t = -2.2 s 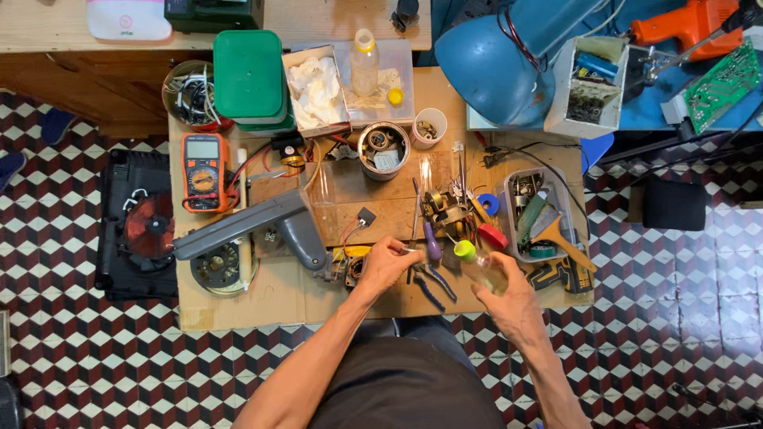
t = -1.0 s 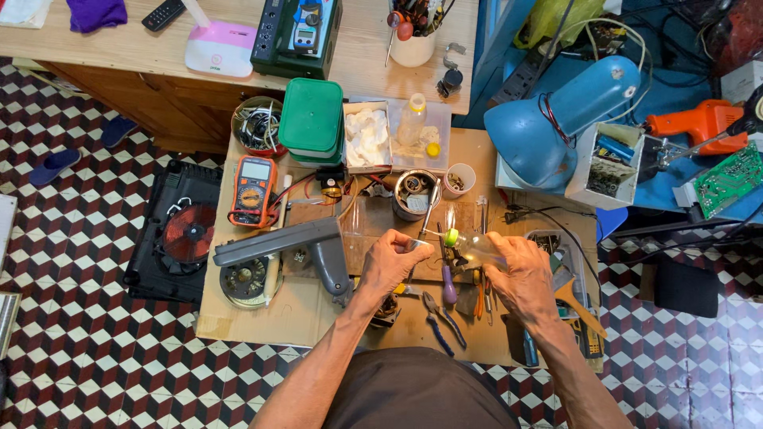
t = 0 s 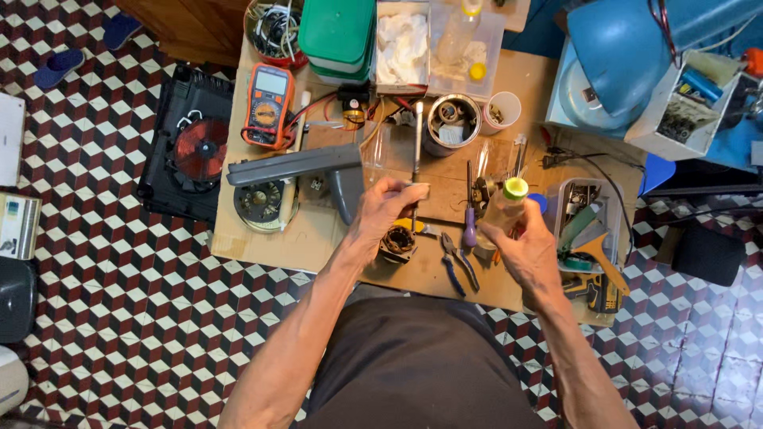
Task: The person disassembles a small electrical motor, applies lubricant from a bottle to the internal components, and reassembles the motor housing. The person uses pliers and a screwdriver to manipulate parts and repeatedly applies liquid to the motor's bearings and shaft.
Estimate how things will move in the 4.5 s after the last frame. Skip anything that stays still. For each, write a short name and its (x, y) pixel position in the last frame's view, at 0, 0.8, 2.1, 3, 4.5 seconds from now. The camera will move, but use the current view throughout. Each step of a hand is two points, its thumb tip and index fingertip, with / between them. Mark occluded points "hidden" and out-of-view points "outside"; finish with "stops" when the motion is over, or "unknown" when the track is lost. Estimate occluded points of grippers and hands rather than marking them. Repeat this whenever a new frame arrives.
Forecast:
clear oil bottle with green cap: (502, 216) (516, 98) (503, 105) stops
motor rotor with steel shaft: (415, 191) (364, 219) (385, 223) (449, 244) (413, 233)
motor stator with copper windings: (397, 242) (397, 242) (397, 242) (397, 242) (388, 261)
left hand: (422, 189)/(415, 190) (357, 217)/(357, 218) (380, 219)/(384, 219) (434, 238)/(453, 243) (369, 252)/(373, 260)
right hand: (486, 227)/(508, 203) (498, 107)/(530, 80) (465, 213)/(469, 194) (439, 260)/(453, 234) (409, 244)/(420, 225)

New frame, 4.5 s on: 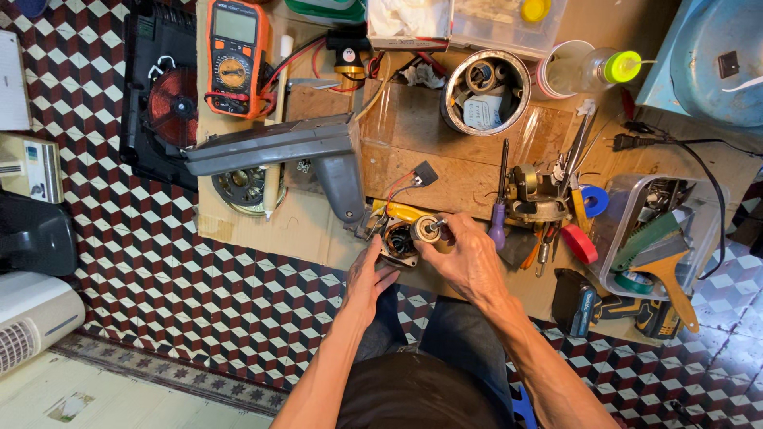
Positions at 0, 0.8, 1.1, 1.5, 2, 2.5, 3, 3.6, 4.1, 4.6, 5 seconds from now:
motor rotor with steel shaft: (428, 229) (411, 235) (404, 246) (399, 252) (394, 252) (356, 284) (364, 282) (366, 277) (359, 286) (371, 275) (359, 280)
motor stator with copper windings: (401, 242) (398, 247) (394, 251) (393, 254) (396, 249) (394, 249) (396, 251) (394, 249) (398, 249) (399, 250) (391, 255)
right hand: (422, 245)/(438, 218) (406, 250)/(419, 222) (405, 264)/(408, 224) (407, 270)/(402, 226) (386, 256)/(424, 245) (408, 246)/(413, 231) (422, 245)/(419, 233) (400, 225)/(434, 242) (409, 247)/(426, 238) (407, 227)/(439, 251) (396, 242)/(429, 244)

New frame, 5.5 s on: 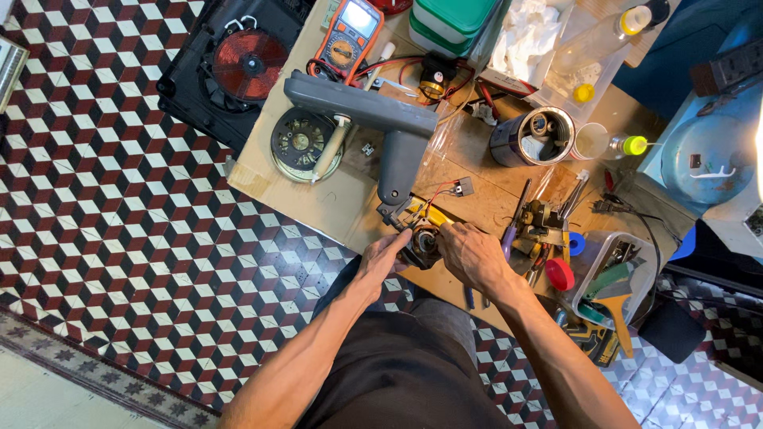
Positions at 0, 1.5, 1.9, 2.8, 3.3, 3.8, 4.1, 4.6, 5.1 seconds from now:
clear oil bottle with green cap: (613, 147) (613, 147) (613, 147) (613, 147) (613, 147) (612, 144) (669, 164) (683, 308) (624, 317)
motor rotor with steel shaft: (427, 242) (434, 234) (430, 231) (455, 232) (474, 232) hidden hidden hidden hidden
motor stator with copper windings: (422, 247) (431, 238) (426, 236) (460, 233) stops
metal motor end housing with gearbox: (544, 224) (544, 224) (544, 224) (544, 232) (551, 228) (521, 210) (518, 200) (553, 201) (561, 199)
left hand: (406, 234)/(411, 240) (411, 230)/(415, 242) (408, 224)/(407, 235) (474, 221)/(459, 218) (539, 189)/(552, 205) (492, 183)/(511, 186) (489, 175)/(519, 186) (526, 170)/(551, 185) (539, 166)/(554, 184)
right hand: (440, 241)/(447, 235) (462, 237)/(464, 242) (532, 263)/(540, 270) (552, 226)/(576, 219) (602, 206)/(596, 202) (583, 144)/(613, 136) (618, 171)/(673, 147) (683, 297)/(640, 264) (605, 291)/(571, 291)

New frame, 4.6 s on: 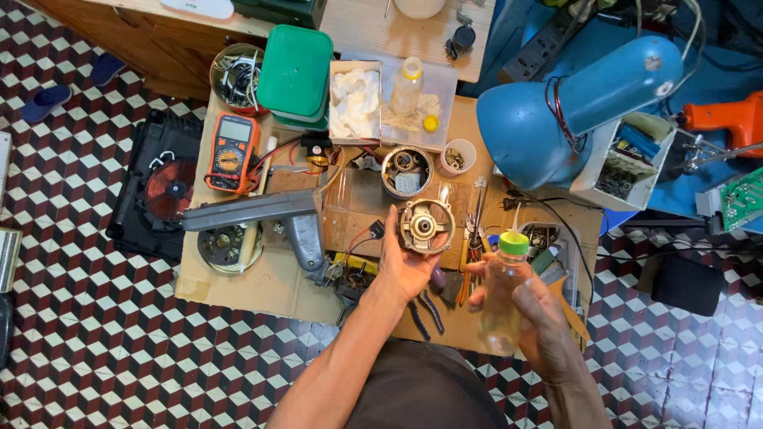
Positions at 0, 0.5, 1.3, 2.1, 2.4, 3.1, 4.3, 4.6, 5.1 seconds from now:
clear oil bottle with green cap: (503, 298) (472, 319) (457, 299) (453, 297) stops
metal motor end housing with gearbox: (426, 226) (428, 225) (421, 222) (418, 221) (416, 222) (414, 224) (405, 226) stops
left hand: (392, 210)/(425, 212) (392, 206)/(424, 212) (385, 202)/(423, 210) (383, 201)/(418, 209) (382, 202)/(417, 211) (383, 203)/(414, 211) (377, 201)/(408, 210) (374, 202)/(406, 210) (370, 204)/(406, 213)
right hand: (504, 288)/(486, 264) (453, 300)/(445, 305) (444, 273)/(438, 297) (442, 265)/(433, 291) (441, 265)/(432, 290) (441, 263)/(433, 289) (443, 262)/(432, 287) stops

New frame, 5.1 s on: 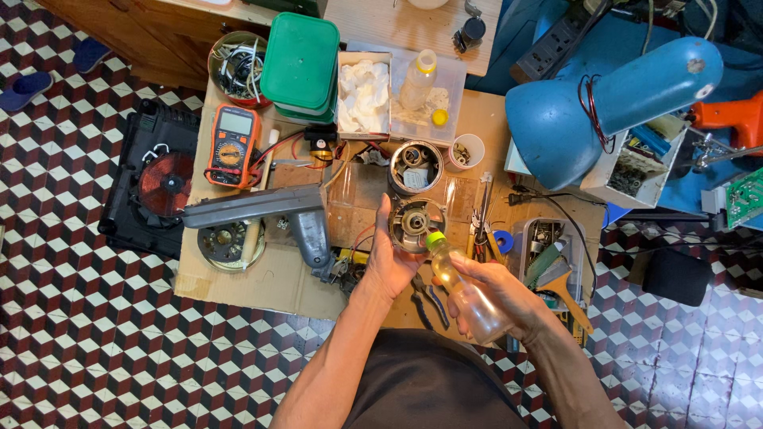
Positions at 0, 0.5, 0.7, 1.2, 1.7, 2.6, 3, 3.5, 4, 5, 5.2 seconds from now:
clear oil bottle with green cap: (470, 291) (471, 295) (482, 302) (486, 293) (489, 287) (491, 279) (498, 277) (493, 287) (493, 281) (521, 290) (533, 272)
metal motor end housing with gearbox: (417, 224) (416, 223) (412, 225) (417, 226) (429, 234) (456, 227) (430, 216) (393, 221) (401, 230) (429, 228) (434, 230)
left hand: (383, 197)/(418, 206) (381, 198)/(417, 207) (374, 196)/(418, 205) (393, 199)/(417, 207) (404, 208)/(423, 207) (448, 205)/(442, 221) (401, 189)/(432, 196) (376, 197)/(415, 187) (390, 195)/(456, 195) (407, 188)/(453, 212) (417, 188)/(452, 216)
right hand: (459, 256)/(444, 281) (460, 271)/(449, 283) (476, 293)/(460, 280) (483, 302)/(473, 263) (482, 298)/(477, 260) (486, 286)/(479, 256) (493, 285)/(485, 251) (488, 297)/(479, 264) (490, 286)/(481, 260) (506, 286)/(510, 264) (519, 281)/(524, 261)

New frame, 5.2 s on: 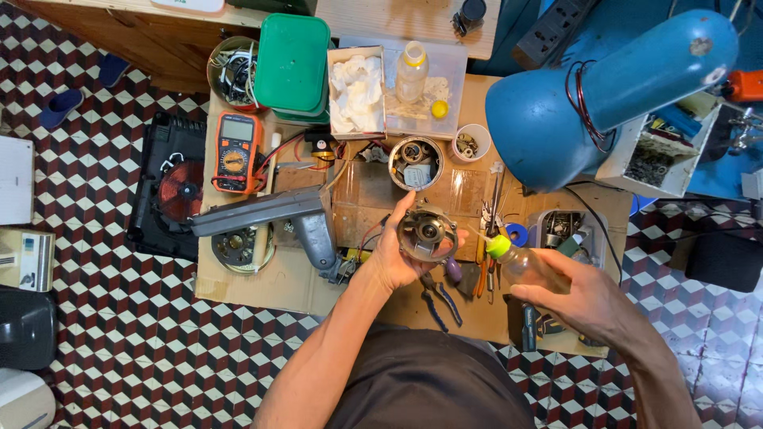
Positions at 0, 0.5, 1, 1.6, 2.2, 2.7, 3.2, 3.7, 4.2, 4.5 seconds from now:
clear oil bottle with green cap: (533, 276) (536, 263) (541, 270) (527, 272) (496, 334) (492, 317) (492, 315) (490, 313) stops
metal motor end housing with gearbox: (427, 234) (435, 237) (428, 234) (426, 253) (432, 240) stops
left hand: (407, 190)/(446, 217) (418, 194)/(460, 225) (408, 196)/(443, 221) (409, 211)/(443, 248) (409, 209)/(440, 222) (412, 206)/(444, 222) (411, 207)/(444, 221) (412, 206)/(445, 225) (406, 206)/(442, 220) (406, 205)/(439, 220)
right hand: (515, 288)/(525, 263) (520, 285)/(534, 262) (522, 292)/(546, 286) (519, 290)/(536, 282) (495, 300)/(470, 315) (501, 282)/(466, 282) (504, 278)/(466, 270) (499, 274)/(447, 289) stops

